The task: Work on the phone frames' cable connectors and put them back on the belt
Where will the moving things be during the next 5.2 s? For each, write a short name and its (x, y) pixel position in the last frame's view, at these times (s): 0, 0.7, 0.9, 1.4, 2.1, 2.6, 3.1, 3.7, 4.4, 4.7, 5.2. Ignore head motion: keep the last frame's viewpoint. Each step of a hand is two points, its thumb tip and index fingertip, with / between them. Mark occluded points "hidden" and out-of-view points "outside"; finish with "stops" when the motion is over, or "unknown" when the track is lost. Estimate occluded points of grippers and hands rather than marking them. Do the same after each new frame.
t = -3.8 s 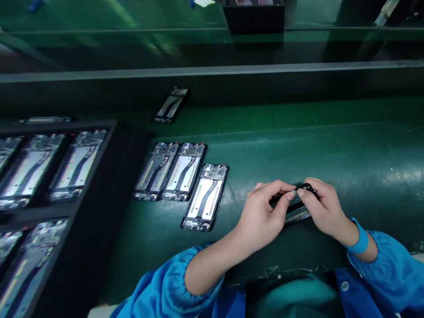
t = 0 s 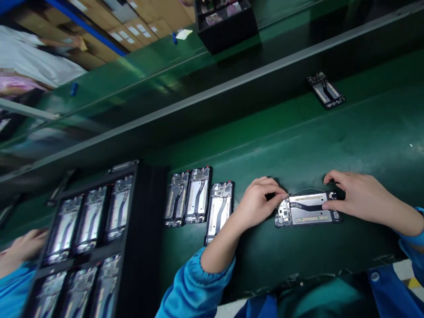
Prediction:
open black phone frame with flex cable: (309, 208) (308, 210) (310, 211) (311, 220) (291, 215) (286, 212) (283, 212) (280, 211) (280, 210) (280, 209) (288, 213)
left hand: (220, 195)/(221, 198) (225, 193)/(226, 198) (227, 196)/(227, 200) (258, 203)/(261, 199) (257, 204)/(256, 206) (257, 202)/(256, 205) (258, 202)/(256, 206) (258, 204)/(257, 209) (255, 203)/(255, 210) stops
right hand: (258, 202)/(258, 187) (255, 202)/(261, 191) (257, 204)/(261, 191) (269, 212)/(286, 221) (261, 208)/(276, 221) (262, 208)/(274, 222) (260, 207)/(275, 221) (262, 207)/(275, 223) (262, 206)/(274, 221) stops

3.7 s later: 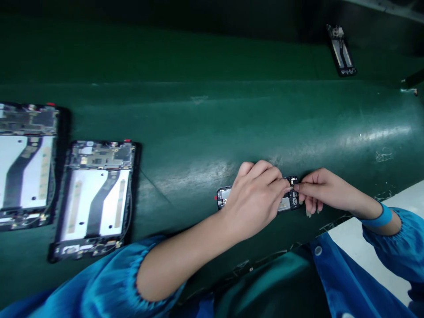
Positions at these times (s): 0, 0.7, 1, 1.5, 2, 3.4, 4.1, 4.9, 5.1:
left hand: (221, 187)/(218, 192) (218, 186)/(216, 193) (219, 187)/(215, 193) (216, 186)/(215, 191) (215, 183)/(213, 188) (217, 211)/(226, 184) (217, 209)/(218, 186) (177, 184)/(180, 189) (179, 183)/(184, 188)
right hand: (222, 189)/(233, 204) (222, 189)/(232, 203) (224, 189)/(232, 203) (225, 187)/(231, 202) (224, 183)/(229, 198) (237, 180)/(237, 189) (224, 180)/(236, 194) (222, 185)/(231, 197) (223, 185)/(231, 197)

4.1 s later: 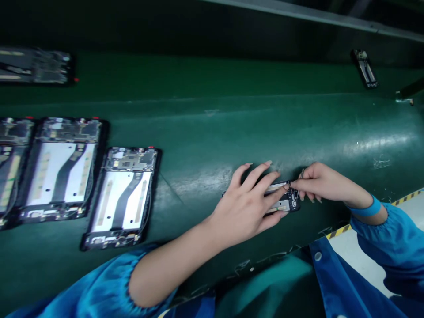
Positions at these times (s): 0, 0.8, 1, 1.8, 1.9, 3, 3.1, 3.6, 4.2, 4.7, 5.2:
open black phone frame with flex cable: (262, 200) (258, 199) (260, 198) (269, 196) (270, 196) (272, 197) (271, 198) (277, 203) (274, 204) (278, 207) (329, 212)
left hand: (217, 212)/(219, 190) (180, 187)/(183, 192) (182, 186)/(186, 192) (186, 189)/(191, 190) (187, 189)/(191, 190) (191, 185)/(195, 190) (198, 184)/(202, 189) (208, 179)/(210, 184) (208, 179)/(211, 187) (213, 183)/(210, 181) (220, 182)/(224, 182)
right hand: (224, 184)/(236, 198) (223, 190)/(230, 201) (223, 190)/(230, 201) (220, 191)/(228, 202) (220, 190)/(227, 202) (221, 191)/(228, 202) (220, 190)/(228, 201) (222, 189)/(228, 201) (222, 190)/(228, 200) (222, 188)/(228, 199) (226, 180)/(229, 194)

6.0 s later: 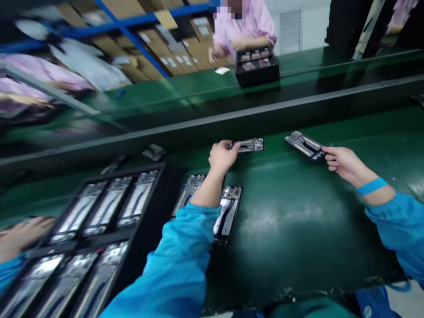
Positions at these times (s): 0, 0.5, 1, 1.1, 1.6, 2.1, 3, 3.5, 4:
open black phone frame with flex cable: (305, 146) (300, 139) (272, 132) stops
open black phone frame with flex cable: (246, 146) (253, 161) (310, 229) (313, 229) (280, 218) (269, 215) (264, 212) (267, 215) (265, 217)
left hand: (178, 148)/(173, 147) (178, 154)/(173, 154) (243, 225)/(242, 201) (247, 225)/(248, 200) (243, 211)/(243, 209) (244, 213)/(242, 216) (243, 214)/(242, 221) (241, 212)/(241, 220) (242, 206)/(241, 212)
right hand: (252, 153)/(255, 155) (243, 145)/(242, 142) (257, 168)/(252, 169) (264, 175)/(258, 177) (251, 228)/(265, 231) (252, 217)/(261, 227) (249, 215)/(258, 227) stops

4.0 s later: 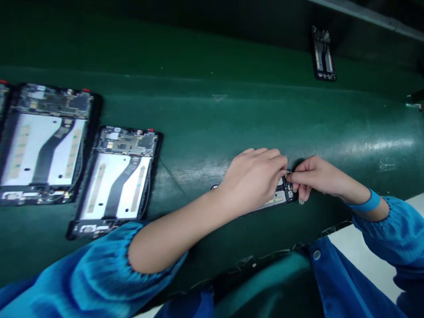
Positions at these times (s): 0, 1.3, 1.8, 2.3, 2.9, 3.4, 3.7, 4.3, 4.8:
open black phone frame with flex cable: (256, 193) (256, 188) (257, 188) (258, 189) (257, 188) (253, 189) (253, 189) (261, 194) (275, 200)
left hand: (213, 172)/(211, 178) (211, 207)/(218, 179) (211, 207)/(218, 179) (211, 204)/(215, 179) (199, 196)/(201, 181) (171, 180)/(175, 185) (170, 182)/(172, 186) (188, 173)/(193, 183) (201, 178)/(197, 175)
right hand: (220, 182)/(228, 193) (230, 171)/(227, 179) (229, 173)/(226, 180) (220, 167)/(231, 185) (220, 180)/(229, 194) (218, 182)/(226, 196) (218, 182)/(226, 195) (217, 180)/(223, 194) (216, 178)/(222, 192)

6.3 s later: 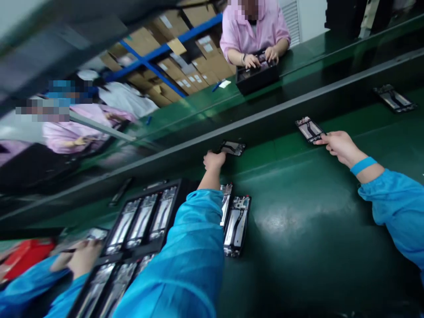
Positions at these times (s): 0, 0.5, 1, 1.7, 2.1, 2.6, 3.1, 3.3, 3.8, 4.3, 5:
open black phone frame with flex cable: (311, 131) (321, 125) (282, 116) stops
open black phone frame with flex cable: hidden hidden (286, 204) (314, 235) (309, 239) (305, 236) (302, 234) (304, 235) (304, 233) (307, 236) (309, 233)
right hand: (250, 139)/(253, 137) (249, 144)/(246, 139) (248, 150)/(243, 152) (266, 236)/(283, 234) (267, 232)/(287, 239) (269, 230)/(280, 247) (267, 227)/(278, 246) (268, 228)/(278, 246) (265, 225)/(278, 245) (268, 224)/(276, 240) (267, 224)/(276, 238)

